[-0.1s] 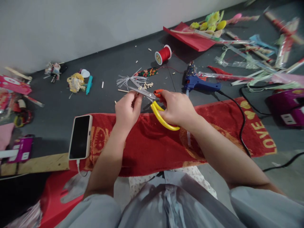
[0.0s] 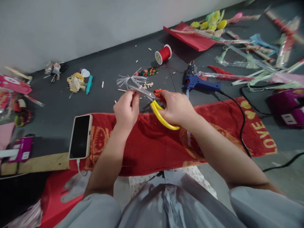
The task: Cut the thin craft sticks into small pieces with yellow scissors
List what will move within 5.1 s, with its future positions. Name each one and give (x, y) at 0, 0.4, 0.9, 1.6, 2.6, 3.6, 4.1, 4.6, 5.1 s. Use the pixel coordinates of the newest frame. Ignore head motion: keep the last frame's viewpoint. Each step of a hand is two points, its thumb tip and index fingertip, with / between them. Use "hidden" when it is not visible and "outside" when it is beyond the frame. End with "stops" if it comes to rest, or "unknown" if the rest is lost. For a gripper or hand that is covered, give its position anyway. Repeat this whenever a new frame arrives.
yellow and orange handled scissors: (153, 99) (154, 98) (153, 99) (153, 99) (152, 100) (152, 100) (152, 101) (156, 91) (152, 93)
long thin wooden craft stick: (135, 93) (135, 93) (135, 93) (132, 93) (133, 92) (133, 92) (133, 92) (118, 91) (105, 88)
left hand: (139, 93)/(140, 94) (137, 94)/(139, 100) (138, 94)/(141, 94) (134, 91)/(139, 100) (135, 93)/(137, 94) (136, 92)/(139, 93) (135, 92)/(138, 95) (145, 106)/(149, 93) (171, 125)/(145, 87)
right hand: (151, 107)/(157, 101) (148, 106)/(155, 95) (147, 107)/(155, 97) (147, 107)/(155, 95) (144, 108)/(156, 102) (144, 108)/(155, 104) (146, 107)/(157, 104) (145, 99)/(157, 103) (139, 103)/(147, 106)

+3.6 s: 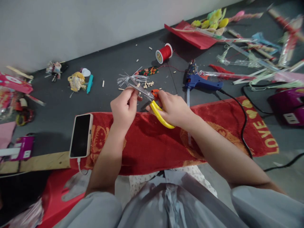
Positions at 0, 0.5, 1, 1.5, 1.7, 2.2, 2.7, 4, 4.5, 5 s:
yellow and orange handled scissors: (152, 99) (152, 100) (157, 90) (152, 92) (153, 92) (157, 94) hidden (161, 88) stops
long thin wooden craft stick: (134, 91) (134, 91) (118, 90) (105, 87) (108, 85) (110, 86) hidden (133, 88) (134, 90) (137, 88)
left hand: (137, 91)/(140, 92) (136, 91)/(139, 94) (146, 105)/(149, 92) (171, 124)/(145, 85) (175, 119)/(143, 84) (173, 124)/(150, 87) unknown
right hand: (144, 107)/(155, 103) (147, 106)/(157, 103) (146, 97)/(157, 102) (140, 102)/(148, 105) (142, 104)/(147, 104) (141, 106)/(150, 104) unknown

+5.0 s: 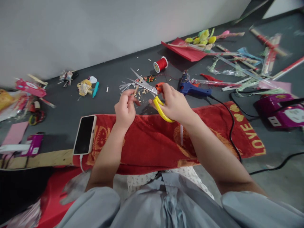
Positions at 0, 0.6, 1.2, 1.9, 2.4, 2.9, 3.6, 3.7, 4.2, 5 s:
yellow and orange handled scissors: (156, 94) (156, 95) (155, 95) (156, 95) (156, 95) (155, 96) (157, 89) (155, 89) (150, 94) (153, 92)
long thin wooden craft stick: (135, 93) (134, 94) (134, 93) (135, 94) (135, 93) (134, 94) (118, 82) (117, 80) (109, 86) (118, 89)
left hand: (132, 97)/(136, 93) (136, 95)/(137, 92) (135, 95)/(137, 92) (136, 95)/(137, 93) (136, 95)/(137, 93) (136, 95)/(137, 92) (157, 113)/(147, 96) (164, 120)/(144, 91) (168, 118)/(152, 96) (159, 120)/(147, 93)
right hand: (148, 100)/(156, 92) (147, 100)/(157, 95) (146, 101)/(157, 97) (147, 100)/(157, 95) (147, 101)/(157, 95) (146, 100)/(156, 99) (148, 92)/(152, 103) (145, 96)/(147, 104) (141, 101)/(145, 108) (143, 96)/(152, 101)

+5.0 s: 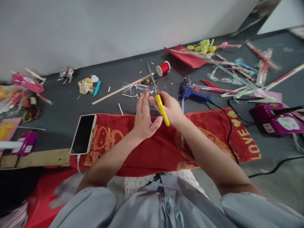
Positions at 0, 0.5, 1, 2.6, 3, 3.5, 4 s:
yellow and orange handled scissors: (157, 94) (159, 97) (159, 100) (156, 95) (155, 95) (154, 95) (159, 91)
long thin wooden craft stick: (123, 89) (132, 99) (138, 98) (118, 90) (118, 88) (116, 88) (128, 89)
left hand: (163, 122)/(152, 95) (142, 102)/(140, 92) (138, 100)/(139, 99) (169, 124)/(152, 94) (171, 121)/(154, 96) (170, 117)/(153, 97) (159, 113)/(153, 97)
right hand: (148, 98)/(156, 103) (152, 103)/(160, 95) (151, 107)/(159, 98) (147, 101)/(150, 109) (145, 102)/(151, 108) (146, 104)/(147, 109) (150, 96)/(158, 102)

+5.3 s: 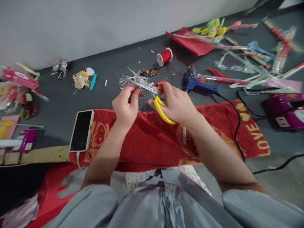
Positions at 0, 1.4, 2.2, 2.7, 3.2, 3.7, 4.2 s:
yellow and orange handled scissors: (156, 94) (157, 95) (154, 95) (161, 82) (155, 89) (154, 89) (156, 86)
long thin wooden craft stick: (134, 89) (136, 89) (138, 88) (117, 74) (114, 81) (111, 87) (123, 85)
left hand: (137, 89)/(140, 90) (138, 88)/(142, 87) (139, 89)/(141, 87) (161, 108)/(154, 92) (174, 124)/(155, 90) (171, 118)/(154, 90) (159, 111)/(145, 85)
right hand: (146, 100)/(157, 93) (147, 101)/(159, 96) (147, 102)/(158, 102) (152, 84)/(154, 102) unknown

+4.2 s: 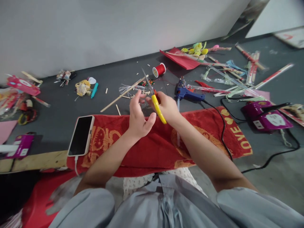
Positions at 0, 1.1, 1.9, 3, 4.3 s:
yellow and orange handled scissors: (153, 94) (153, 101) (152, 103) (152, 97) (153, 99)
long thin wooden craft stick: (124, 93) (135, 98) (136, 98) (113, 93) (128, 104)
left hand: (156, 115)/(143, 93) (136, 98)/(139, 98) (137, 97)/(140, 98) (168, 123)/(150, 96) (138, 100)/(137, 94)
right hand: (145, 98)/(152, 103) (144, 107)/(153, 99) (144, 108)/(155, 105) (142, 103)/(145, 110) (147, 103)/(154, 98)

